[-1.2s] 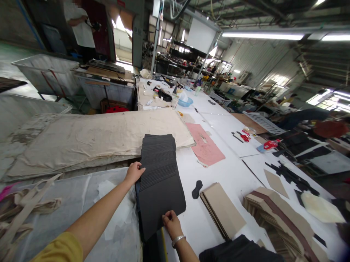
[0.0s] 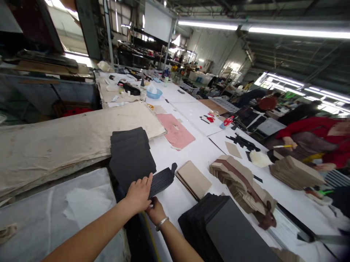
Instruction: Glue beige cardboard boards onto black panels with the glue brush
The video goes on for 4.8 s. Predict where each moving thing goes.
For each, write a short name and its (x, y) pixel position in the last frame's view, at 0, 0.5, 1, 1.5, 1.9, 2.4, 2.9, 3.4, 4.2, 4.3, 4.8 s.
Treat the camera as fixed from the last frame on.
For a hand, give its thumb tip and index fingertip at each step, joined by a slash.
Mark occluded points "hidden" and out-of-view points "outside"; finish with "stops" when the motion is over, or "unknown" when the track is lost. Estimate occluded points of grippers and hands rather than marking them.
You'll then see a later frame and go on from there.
stack of black panels: (155, 185) (156, 196) (157, 203) (158, 204) stops
left hand: (150, 201)/(152, 174) (146, 209)/(155, 189) (156, 213)/(166, 191) stops
right hand: (145, 208)/(147, 200) (167, 208)/(180, 190) (175, 226)/(184, 211) (178, 231)/(180, 226) (176, 228)/(184, 218) (176, 224)/(184, 214) (176, 223)/(184, 213) (176, 222)/(184, 211) (177, 219)/(183, 210) (177, 219)/(183, 212) (179, 216)/(183, 211)

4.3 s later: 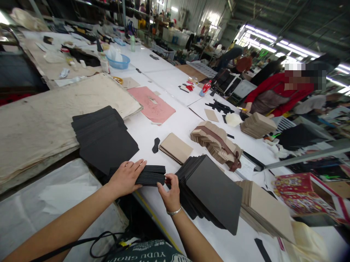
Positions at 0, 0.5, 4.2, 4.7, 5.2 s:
stack of black panels: (144, 175) (144, 176) (213, 162) stops

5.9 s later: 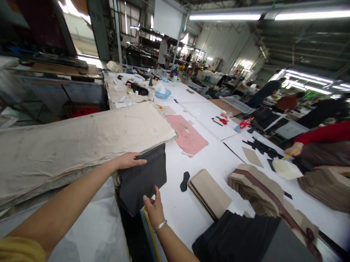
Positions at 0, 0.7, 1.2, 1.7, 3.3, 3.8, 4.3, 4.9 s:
stack of black panels: (143, 179) (156, 195) (166, 217) (163, 226) outside hidden hidden outside
thin stack of black panels: hidden (145, 170) (145, 175) (146, 177) hidden hidden hidden hidden
left hand: (145, 163)/(142, 159) (156, 201)/(158, 178) (150, 169)/(146, 165) (141, 171)/(138, 170) unknown
right hand: (145, 197)/(154, 187) (174, 215)/(174, 198) (186, 222)/(177, 220) (185, 229)/(178, 224) unknown

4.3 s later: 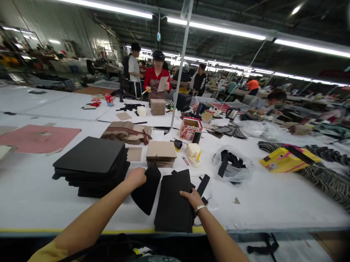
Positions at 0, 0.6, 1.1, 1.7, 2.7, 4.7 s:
stack of black panels: (174, 202) (173, 193) (173, 191) (157, 189) (156, 182) (157, 186)
thin stack of black panels: (147, 188) (158, 192) (158, 191) (147, 190) (155, 183) (157, 188)
left hand: (146, 176)/(146, 176) (165, 196)/(166, 195) (164, 201)/(170, 191) (147, 192)/(145, 188) (146, 188)/(141, 166) (145, 193)/(146, 168)
right hand: (183, 191)/(186, 186) (171, 186)/(179, 184) (171, 183)/(179, 179) (152, 187)/(161, 172) (162, 195)/(165, 185) unknown

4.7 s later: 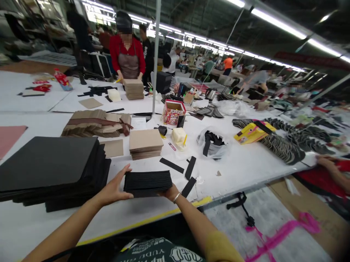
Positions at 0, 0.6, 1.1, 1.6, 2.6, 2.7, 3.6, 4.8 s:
left hand: (135, 194)/(131, 166) (156, 189)/(158, 169) stops

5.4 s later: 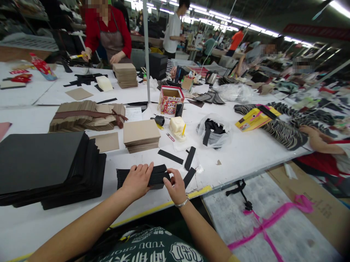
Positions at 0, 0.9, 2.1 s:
stack of black panels: (144, 178) (144, 178) (54, 160)
thin stack of black panels: (144, 181) (144, 181) (54, 160)
left hand: (152, 184)/(153, 164) (152, 185)/(153, 164) outside
right hand: (166, 178)/(167, 170) (165, 177)/(166, 168) (116, 156)/(111, 147)

